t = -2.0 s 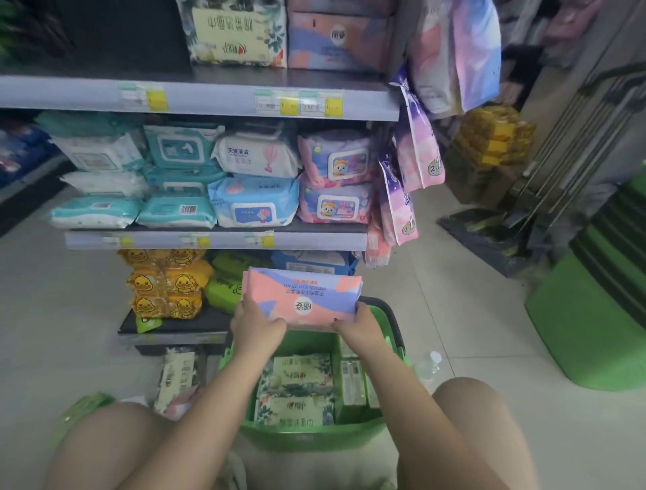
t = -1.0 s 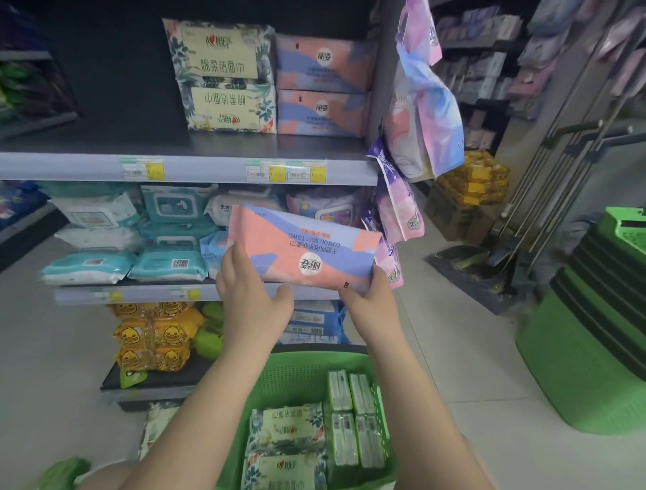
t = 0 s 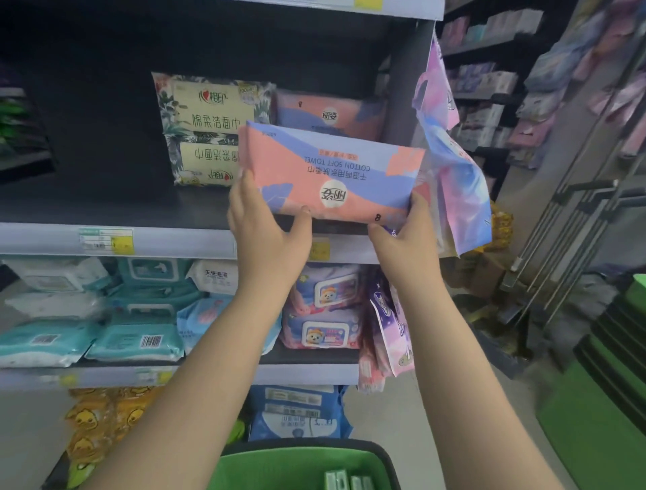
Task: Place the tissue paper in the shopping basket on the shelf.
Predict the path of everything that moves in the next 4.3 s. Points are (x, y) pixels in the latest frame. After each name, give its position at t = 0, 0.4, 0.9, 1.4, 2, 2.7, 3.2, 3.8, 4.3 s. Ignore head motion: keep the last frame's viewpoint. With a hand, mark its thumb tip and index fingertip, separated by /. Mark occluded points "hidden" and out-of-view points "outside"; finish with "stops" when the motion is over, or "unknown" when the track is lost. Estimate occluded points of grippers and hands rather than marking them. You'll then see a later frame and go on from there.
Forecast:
left hand: (302, 207)/(253, 169) (287, 194)/(266, 175) (301, 196)/(277, 192) (307, 199)/(299, 194) (302, 208)/(297, 198) (298, 206)/(285, 197) (296, 207)/(287, 197) (293, 261)/(287, 236) (263, 477)/(260, 453)
right hand: (375, 225)/(389, 194) (356, 198)/(384, 178) (361, 214)/(380, 205) (360, 217)/(374, 199) (363, 217)/(391, 193) (364, 216)/(384, 197) (362, 209)/(378, 199) (341, 252)/(338, 225) (309, 463)/(303, 437)

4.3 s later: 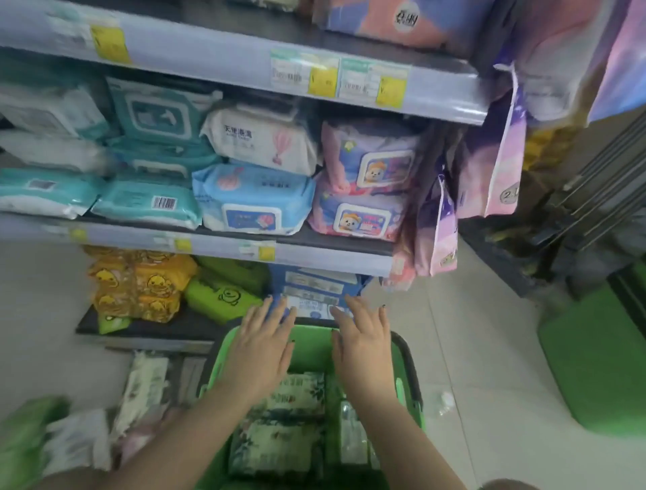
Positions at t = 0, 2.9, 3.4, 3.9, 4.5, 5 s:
cream floral face towel pack: (278, 448) hidden hidden (276, 428) (280, 423) (287, 424)

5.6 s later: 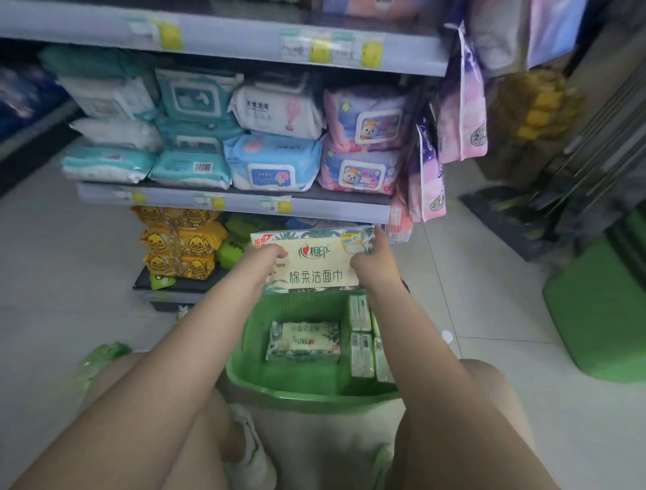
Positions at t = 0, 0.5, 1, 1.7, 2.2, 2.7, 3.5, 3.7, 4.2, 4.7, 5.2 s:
cream floral face towel pack: (315, 261) (323, 154) outside outside outside outside outside outside outside outside outside
left hand: (286, 251)/(267, 248) (280, 141)/(257, 128) outside outside outside outside (249, 5)/outside (249, 6)/outside outside (306, 122)/(297, 76) (318, 230)/(313, 191)
right hand: (361, 262)/(378, 223) (384, 167)/(411, 105) outside outside outside (302, 4)/outside (302, 14)/outside (303, 19)/outside (299, 8)/outside (313, 81)/(315, 56) (327, 240)/(332, 185)

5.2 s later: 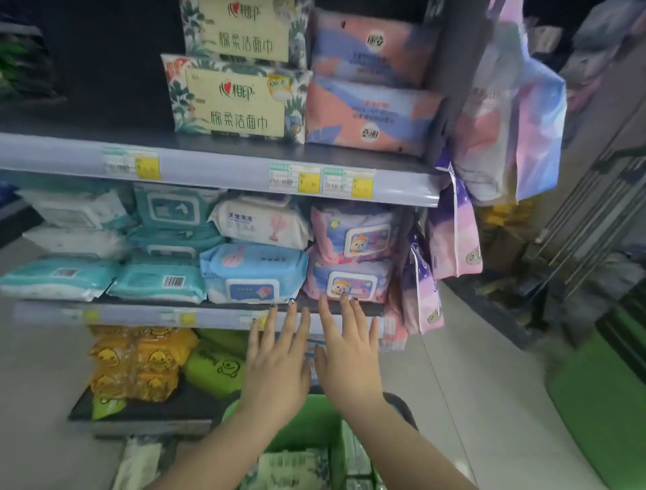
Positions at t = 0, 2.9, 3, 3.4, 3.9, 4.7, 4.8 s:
cream floral face towel pack: (290, 471) hidden (284, 466) (288, 446) (292, 443) (332, 304) (334, 260)

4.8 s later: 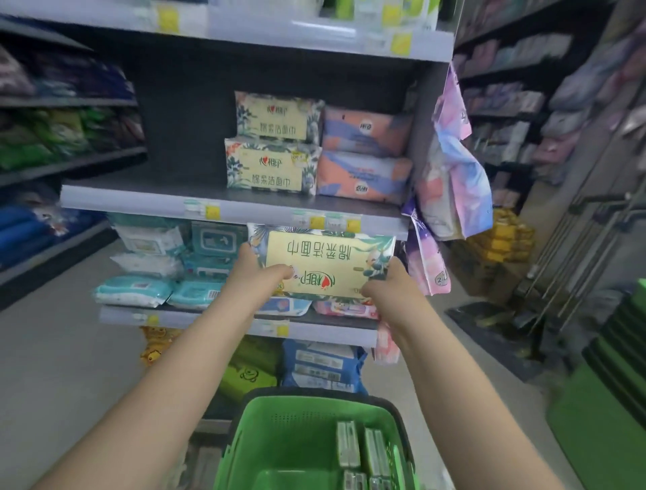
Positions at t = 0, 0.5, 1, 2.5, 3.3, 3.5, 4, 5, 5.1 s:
cream floral face towel pack: (321, 263) (296, 167) (278, 124) (276, 119) stops
left hand: (288, 264)/(258, 240) (263, 175)/(243, 153) (251, 131)/(235, 111) (256, 132)/(225, 105) (310, 253)/(301, 217) (322, 300)/(317, 260) (326, 388)/(326, 343) (351, 469)/(361, 423) (347, 470)/(359, 425)
right hand: (365, 292)/(363, 268) (344, 199)/(339, 174) (313, 156)/(314, 126) (309, 150)/(322, 122) (341, 255)/(336, 211) (350, 302)/(343, 255) (369, 399)/(359, 348) (374, 468)/(365, 420) (373, 471)/(362, 423)

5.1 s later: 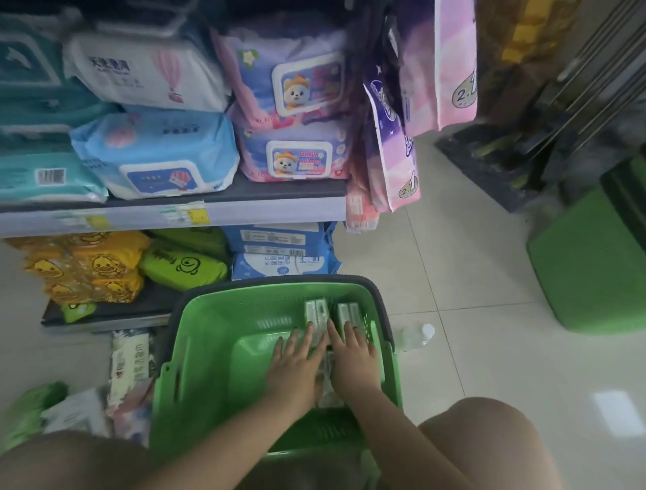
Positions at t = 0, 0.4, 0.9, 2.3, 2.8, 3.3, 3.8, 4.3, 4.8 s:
long green pocket tissue multipack: (328, 382) (328, 382) (320, 375) (300, 388) (186, 343) hidden hidden hidden outside
left hand: (315, 367)/(326, 321) (313, 339)/(320, 301) (298, 334)/(301, 297) (257, 354)/(248, 300) (159, 365)/(167, 315) outside unknown
right hand: (347, 360)/(332, 311) (336, 373)/(332, 331) (310, 393)/(316, 343) (306, 343)/(295, 305) (238, 262)/(208, 193) unknown

